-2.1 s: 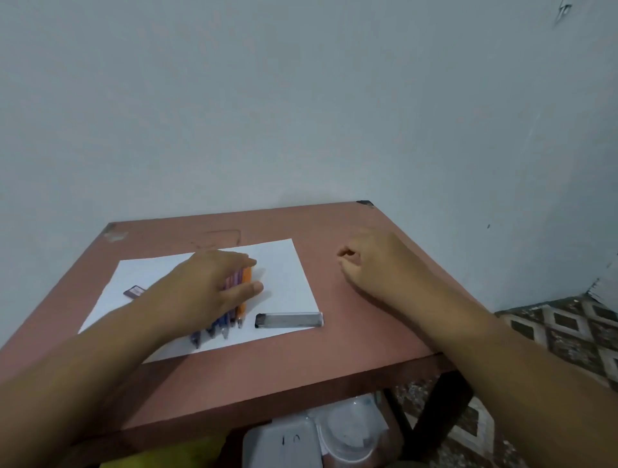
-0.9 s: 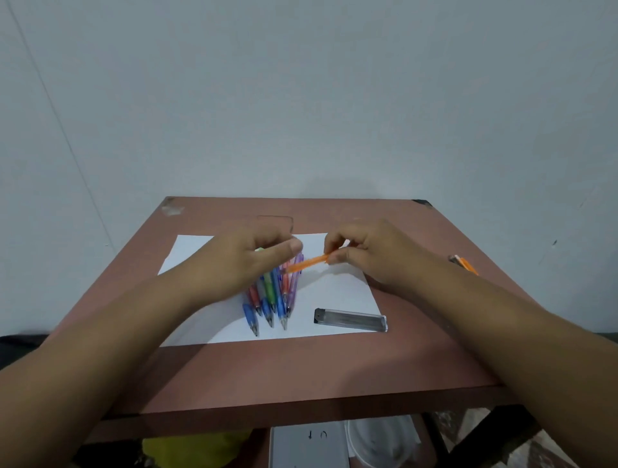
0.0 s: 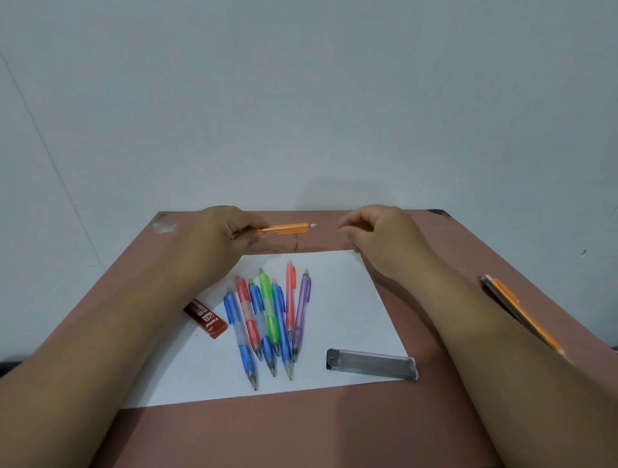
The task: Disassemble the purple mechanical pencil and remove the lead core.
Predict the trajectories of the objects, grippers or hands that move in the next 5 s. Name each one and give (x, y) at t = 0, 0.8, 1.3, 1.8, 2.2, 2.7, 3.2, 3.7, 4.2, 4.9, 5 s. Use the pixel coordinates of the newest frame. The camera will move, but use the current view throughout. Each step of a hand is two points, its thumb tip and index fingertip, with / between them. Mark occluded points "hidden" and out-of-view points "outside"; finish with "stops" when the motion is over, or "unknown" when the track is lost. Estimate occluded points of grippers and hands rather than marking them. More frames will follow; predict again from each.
orange mechanical pencil: (275, 230) (278, 236) (280, 237) (282, 238) (281, 238) (291, 244) (315, 244) (312, 250) (306, 257) stops
clear lead refill case with black lid: (372, 364) (372, 364) (372, 364) (372, 364) (372, 364) (372, 364) (372, 364) (372, 364) (372, 364) (341, 292) (339, 277)
small translucent pencil cap: (332, 228) (335, 255) stops
tiny white pencil eraser: (313, 225) (315, 236) (317, 238) (322, 240) (339, 272) stops
left hand: (255, 228)/(269, 218) (264, 233)/(273, 225) (264, 233)/(274, 224) (267, 235)/(279, 226) (266, 234)/(276, 224) (278, 240)/(287, 229) (284, 252)/(281, 232) (286, 263)/(281, 259) (286, 260)/(278, 259) (295, 246)/(296, 245) (302, 245)/(303, 234)
right hand: (346, 228)/(339, 229) (342, 259)/(334, 257) (331, 249)/(330, 237) (330, 231)/(330, 235) (342, 265)/(345, 267) (325, 240)/(319, 235) (354, 237)/(347, 238) (352, 242)/(345, 238) (334, 353)/(329, 321) (325, 289)/(337, 262) (323, 271)/(351, 241)

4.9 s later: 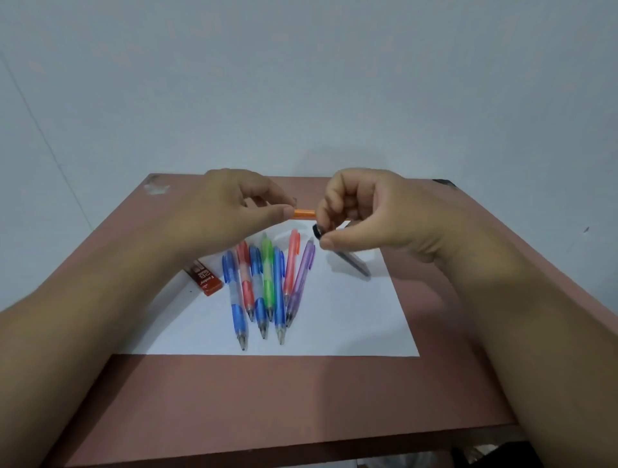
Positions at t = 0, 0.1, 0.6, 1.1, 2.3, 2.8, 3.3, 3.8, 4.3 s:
clear lead refill case with black lid: (343, 253) (341, 239) (334, 234) (320, 198) (384, 179) (326, 194) (334, 184) (331, 194) (334, 192)
left hand: (294, 206)/(296, 205) (302, 201)/(304, 191) (303, 201)/(315, 191) (288, 172)/(296, 158) (278, 164)/(291, 170) (268, 146)/(319, 209) (271, 148)/(314, 212) stops
right hand: (326, 249)/(340, 220) (324, 230)/(356, 198) (316, 224)/(343, 195) (315, 207)/(306, 197) (371, 180)/(381, 184) (346, 185)/(325, 172) (348, 182)/(335, 120) (347, 188)/(325, 154) (351, 191)/(325, 152)

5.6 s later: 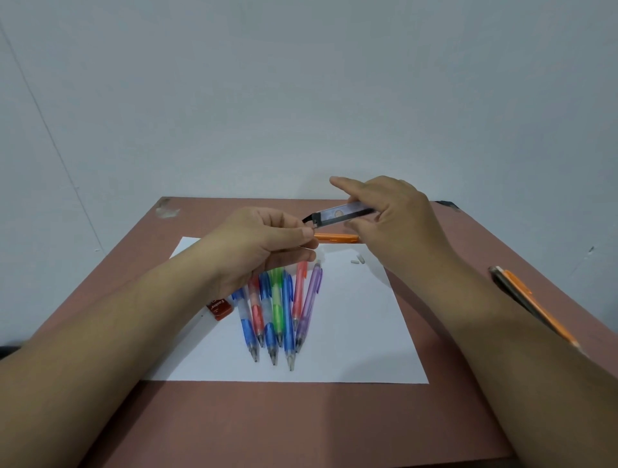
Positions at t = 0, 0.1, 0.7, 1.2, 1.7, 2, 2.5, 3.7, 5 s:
orange mechanical pencil: (326, 238) (326, 238) (326, 238) (326, 238) (326, 238) (326, 238) (326, 238) (326, 238) (294, 205)
clear lead refill case with black lid: (341, 213) (341, 213) (348, 206) (362, 200) (347, 207) (341, 216) (338, 221) (359, 302) (359, 302)
thin pencil lead: hidden hidden (309, 218) (301, 191) (313, 196) (306, 191) (295, 181) (314, 222) (338, 182)
left hand: (309, 235)/(311, 239) (308, 232)/(311, 237) (295, 219)/(298, 227) (265, 193)/(270, 204) (273, 198)/(278, 209) (270, 194)/(274, 203) (263, 185)/(265, 195) (304, 220)/(303, 218) (295, 212)/(289, 207)
right hand: (353, 214)/(336, 173) (351, 214)/(335, 173) (358, 212)/(343, 172) (362, 214)/(360, 193) (333, 226)/(344, 202) (329, 234)/(337, 171) (324, 239)/(328, 182) (328, 227)/(324, 220) (352, 190)/(350, 182)

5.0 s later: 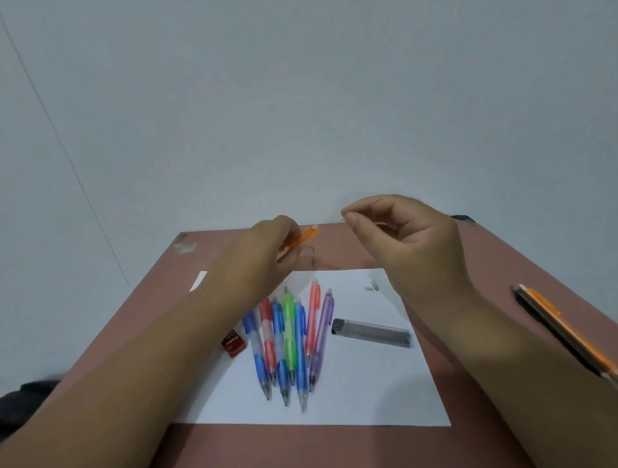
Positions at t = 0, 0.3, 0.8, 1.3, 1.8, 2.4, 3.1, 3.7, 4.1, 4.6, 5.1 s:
orange mechanical pencil: (295, 244) (301, 235) (302, 237) (304, 242) (306, 247) (312, 248) (306, 233) (298, 233) (299, 235) (303, 245) (304, 249)
tiny white pencil eraser: (369, 289) (369, 289) (369, 289) (369, 289) (369, 289) (369, 289) (369, 289) (369, 289) (359, 266) (344, 233) (345, 239)
left hand: (303, 242)/(297, 237) (303, 237)/(302, 232) (300, 241)/(305, 234) (305, 246)/(307, 238) (312, 249)/(312, 240) (314, 253)/(315, 243) (307, 246)/(308, 239) (301, 242)/(297, 236) (301, 243)/(298, 236) (303, 250)/(305, 240) (306, 252)/(308, 243)
right hand: (354, 221)/(352, 214) (336, 232)/(332, 222) (332, 234)/(327, 222) (336, 231)/(331, 219) (333, 233)/(330, 224) (336, 233)/(332, 215) (338, 246)/(333, 246) (363, 263)/(361, 270) (366, 282)/(361, 283) (352, 238)/(348, 239) (351, 239)/(347, 227)

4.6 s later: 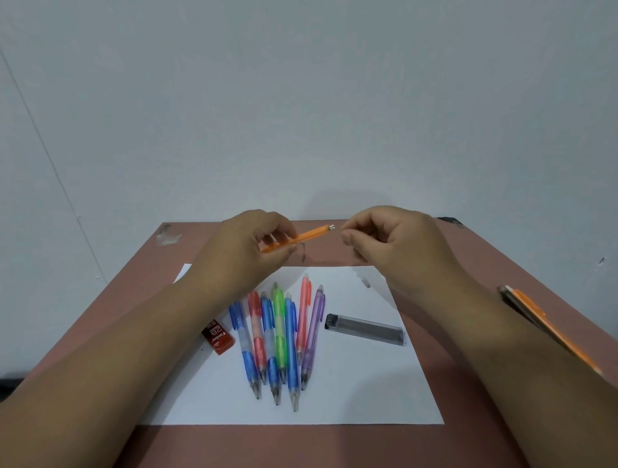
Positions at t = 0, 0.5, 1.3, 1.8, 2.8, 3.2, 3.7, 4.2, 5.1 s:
orange mechanical pencil: (296, 239) (297, 243) (298, 244) (294, 244) (297, 246) (320, 239) (380, 223) (403, 227) (403, 228)
small translucent pencil cap: (366, 282) (366, 282) (366, 282) (363, 282) (338, 245) (351, 223) (416, 189) (449, 197) (450, 201)
tiny white pencil eraser: (341, 229) (342, 234) (342, 242) (334, 241) hidden hidden hidden hidden hidden
left hand: (297, 244)/(298, 235) (300, 247)/(302, 238) (299, 244)/(302, 238) (292, 243)/(293, 236) (298, 248)/(299, 240) (311, 251)/(311, 242) (310, 208)/(339, 254) (315, 207)/(361, 272) (315, 207)/(361, 270)
right hand: (348, 234)/(344, 235) (347, 235)/(344, 223) (353, 237)/(343, 213) (361, 278)/(371, 281) (345, 241)/(343, 246) (340, 234)/(339, 219) (404, 186)/(391, 194) (445, 185)/(426, 215) (445, 189)/(429, 218)

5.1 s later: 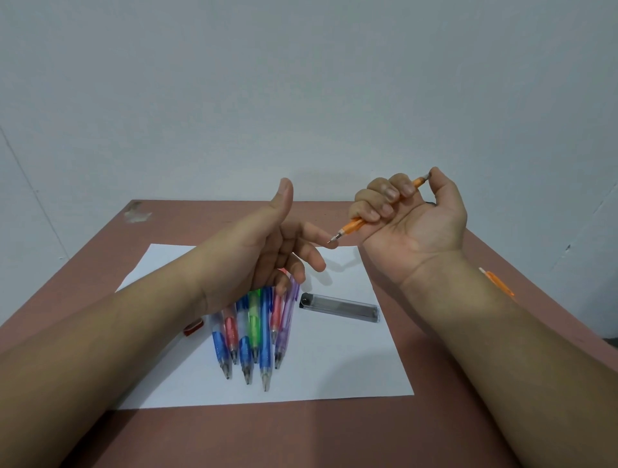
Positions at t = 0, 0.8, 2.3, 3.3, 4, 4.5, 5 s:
small translucent pencil cap: (427, 177) (438, 177) (444, 176) (441, 180) (436, 179) (433, 180) (429, 174)
left hand: (289, 180)/(336, 248) (279, 174)/(339, 240) (280, 177)/(340, 238) (315, 244)/(336, 238) (328, 238)/(335, 236) (334, 237)/(334, 238) (323, 234)/(333, 233)
right hand: (424, 168)/(407, 196) (435, 169)/(419, 194) (440, 168)/(423, 195) (432, 175)/(424, 197) (427, 174)/(420, 197) (425, 175)/(417, 198) (439, 158)/(411, 191)

